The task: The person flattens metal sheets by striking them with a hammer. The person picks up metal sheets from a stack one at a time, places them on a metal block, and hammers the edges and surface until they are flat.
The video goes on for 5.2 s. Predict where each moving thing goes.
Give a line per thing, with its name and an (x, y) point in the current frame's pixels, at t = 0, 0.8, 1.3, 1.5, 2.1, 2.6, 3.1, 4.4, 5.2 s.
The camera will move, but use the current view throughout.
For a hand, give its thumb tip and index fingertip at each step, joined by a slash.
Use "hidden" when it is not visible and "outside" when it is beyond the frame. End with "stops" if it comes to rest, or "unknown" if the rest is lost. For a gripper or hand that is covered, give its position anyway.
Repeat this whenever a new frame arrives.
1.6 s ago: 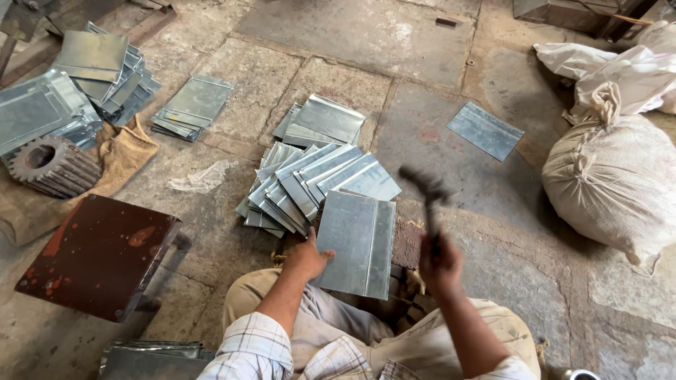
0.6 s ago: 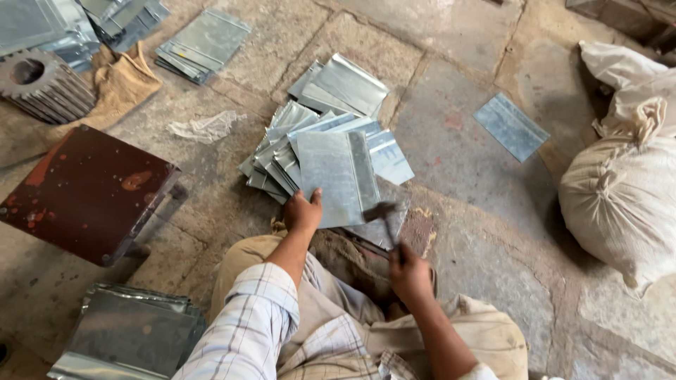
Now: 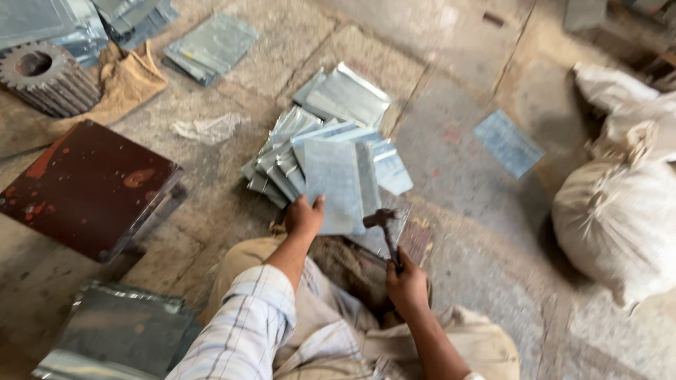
hammer: (391, 243) (415, 213) (388, 246) (442, 214) (429, 219) (408, 224) (400, 240) (436, 257) (422, 224)
galvanized metal sheet: (341, 187) (346, 190) (349, 194) (350, 193) (351, 194) (350, 195) (348, 194) (354, 205) (351, 191)
left hand: (324, 195)/(306, 198) (326, 199)/(308, 205) (328, 201)/(308, 200) (329, 201)/(309, 201) (330, 203)/(309, 202) (329, 204)/(310, 204) (327, 202)/(306, 199) (334, 204)/(310, 204) (332, 197)/(312, 205)
right hand: (396, 256)/(400, 242) (413, 244)/(419, 232) (392, 267)/(397, 249) (432, 246)/(438, 234) (422, 252)/(432, 237) (408, 250)/(417, 234) (401, 267)/(410, 250) (427, 270)/(430, 262) (422, 251)/(428, 241)

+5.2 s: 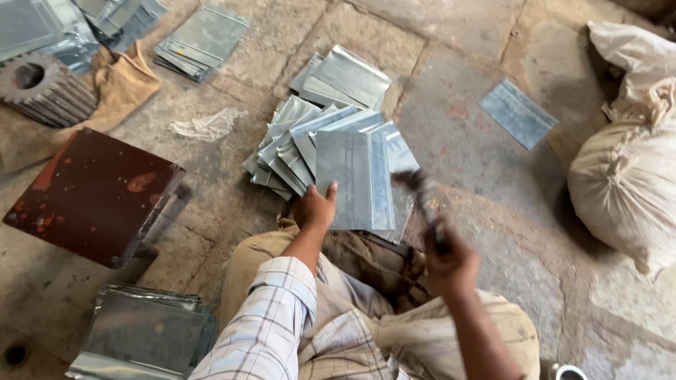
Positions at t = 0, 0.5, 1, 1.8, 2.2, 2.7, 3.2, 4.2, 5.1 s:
hammer: (428, 211) (396, 244) (477, 268) (403, 222) (562, 280) (604, 224) (462, 187) (488, 267) (425, 201)
galvanized metal sheet: (354, 180) (352, 182) (353, 184) (352, 189) (359, 192) (361, 196) (361, 195) (361, 199) (359, 204)
left hand: (335, 188)/(316, 197) (335, 186)/(314, 195) (334, 189)/(313, 198) (334, 189)/(314, 195) (338, 194)/(319, 201) (339, 196)/(319, 202) (339, 195)/(320, 199) (338, 198)/(319, 202) (337, 203)/(317, 207)
right hand: (428, 238)/(434, 228) (405, 269)/(407, 251) (435, 269)/(437, 258) (408, 249)/(411, 244) (455, 251)/(472, 241) (525, 247)/(526, 240) (455, 225)/(461, 220) (435, 254)/(444, 240) (424, 237)/(434, 223)

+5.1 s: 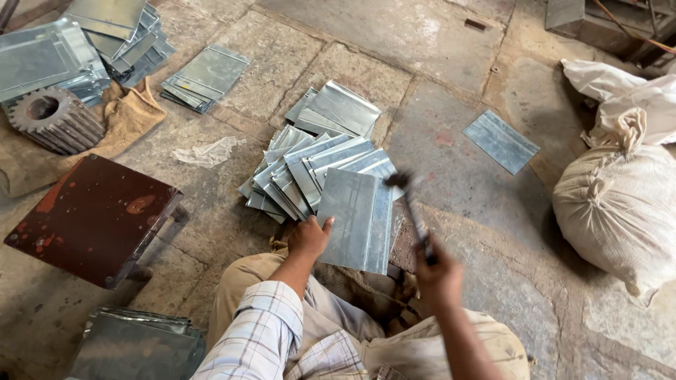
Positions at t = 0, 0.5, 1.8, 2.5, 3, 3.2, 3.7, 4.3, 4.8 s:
hammer: (415, 214) (400, 239) (437, 245) (426, 234) (593, 257) (408, 241) (563, 239) (552, 192) (461, 170)
galvanized metal sheet: (354, 221) (355, 222) (356, 230) (355, 231) (357, 235) (355, 237) (361, 230) stops
left hand: (332, 220)/(314, 225) (333, 221)/(315, 227) (340, 231)/(310, 218) (339, 229)/(315, 207) (337, 226)/(316, 208) (338, 226)/(316, 207) stops
right hand: (415, 249)/(424, 235) (409, 260)/(410, 251) (419, 262)/(421, 252) (420, 265)/(417, 256) (514, 254)/(532, 244) (407, 263)/(409, 254) (483, 251)/(492, 243) (502, 221)/(504, 221) (459, 210)/(469, 201)

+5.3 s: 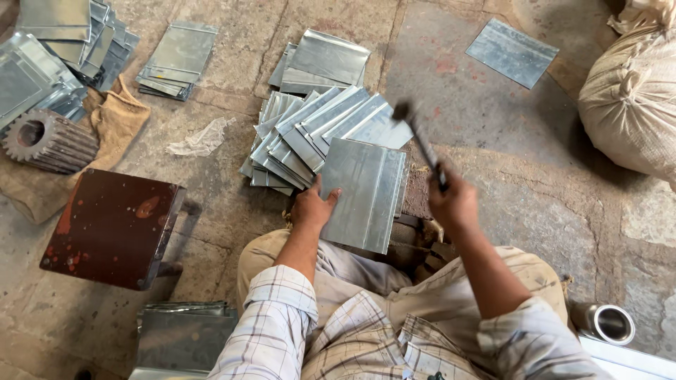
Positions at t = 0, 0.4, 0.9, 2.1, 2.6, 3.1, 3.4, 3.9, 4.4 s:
hammer: (424, 146) (420, 155) (535, 96) (397, 209) (404, 212) (396, 213) (392, 216) (406, 219) (400, 215)
galvanized metal sheet: (361, 195) (362, 196) (360, 191) (351, 178) (317, 181) (530, 32) stops
left hand: (341, 190)/(318, 174) (341, 192)/(318, 176) (340, 188)/(316, 170) (326, 180)/(311, 185) (281, 189)/(283, 190) (438, 84)/(432, 91) (378, 178)/(382, 178) (289, 181)/(293, 183) (317, 145)/(308, 142)
right hand: (434, 181)/(439, 165) (424, 177)/(425, 171) (497, 141)/(512, 118) (405, 230)/(410, 211) (409, 231)/(413, 213) (396, 232)/(402, 206) (391, 235)/(398, 210) (405, 241)/(412, 212) (393, 225)/(402, 202)

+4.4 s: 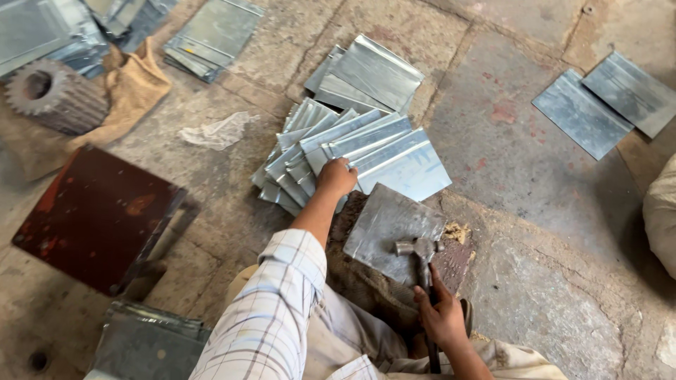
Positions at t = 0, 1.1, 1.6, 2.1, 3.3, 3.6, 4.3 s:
hammer: (426, 280) (427, 274) (426, 307) hidden (431, 271) (426, 283) (441, 276)
galvanized metal sheet: (401, 167) (387, 138) (357, 280) (403, 276) (359, 207) (353, 222) (346, 210)
left hand: (355, 169)/(346, 162) (377, 118)/(378, 111) (377, 216)/(375, 201) (318, 281)/(294, 253) (345, 216)/(338, 213) (339, 230)/(333, 226) (333, 219)/(328, 216)
right hand: (415, 290)/(432, 264) (436, 279)/(441, 293) (413, 305)/(438, 280) (451, 295)/(451, 286) (430, 306)/(436, 293) (418, 317)/(419, 320) (438, 329)/(445, 323)

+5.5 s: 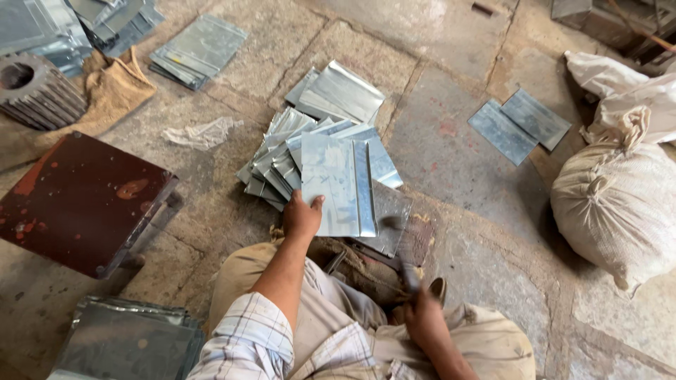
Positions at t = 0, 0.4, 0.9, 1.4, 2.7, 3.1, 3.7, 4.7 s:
hammer: (405, 264) (613, 292) (451, 222) (400, 255) (444, 247) (612, 248) (479, 206) (559, 307)
galvanized metal sheet: (337, 185) (338, 193) (341, 199) (345, 199) (347, 216) (345, 220) stops
left hand: (322, 197)/(303, 196) (323, 200)/(303, 198) (325, 203)/(306, 201) (329, 205)/(304, 183) (331, 214)/(311, 186) (323, 218)/(308, 203) (334, 213)/(310, 199) (327, 212)/(307, 197)
right hand: (407, 297)/(413, 284) (510, 284)/(519, 277) (443, 273)/(444, 267) (409, 295)/(410, 286) (434, 265)/(438, 259) (535, 265)/(529, 263) (459, 252)/(463, 250) (470, 253)/(476, 254)

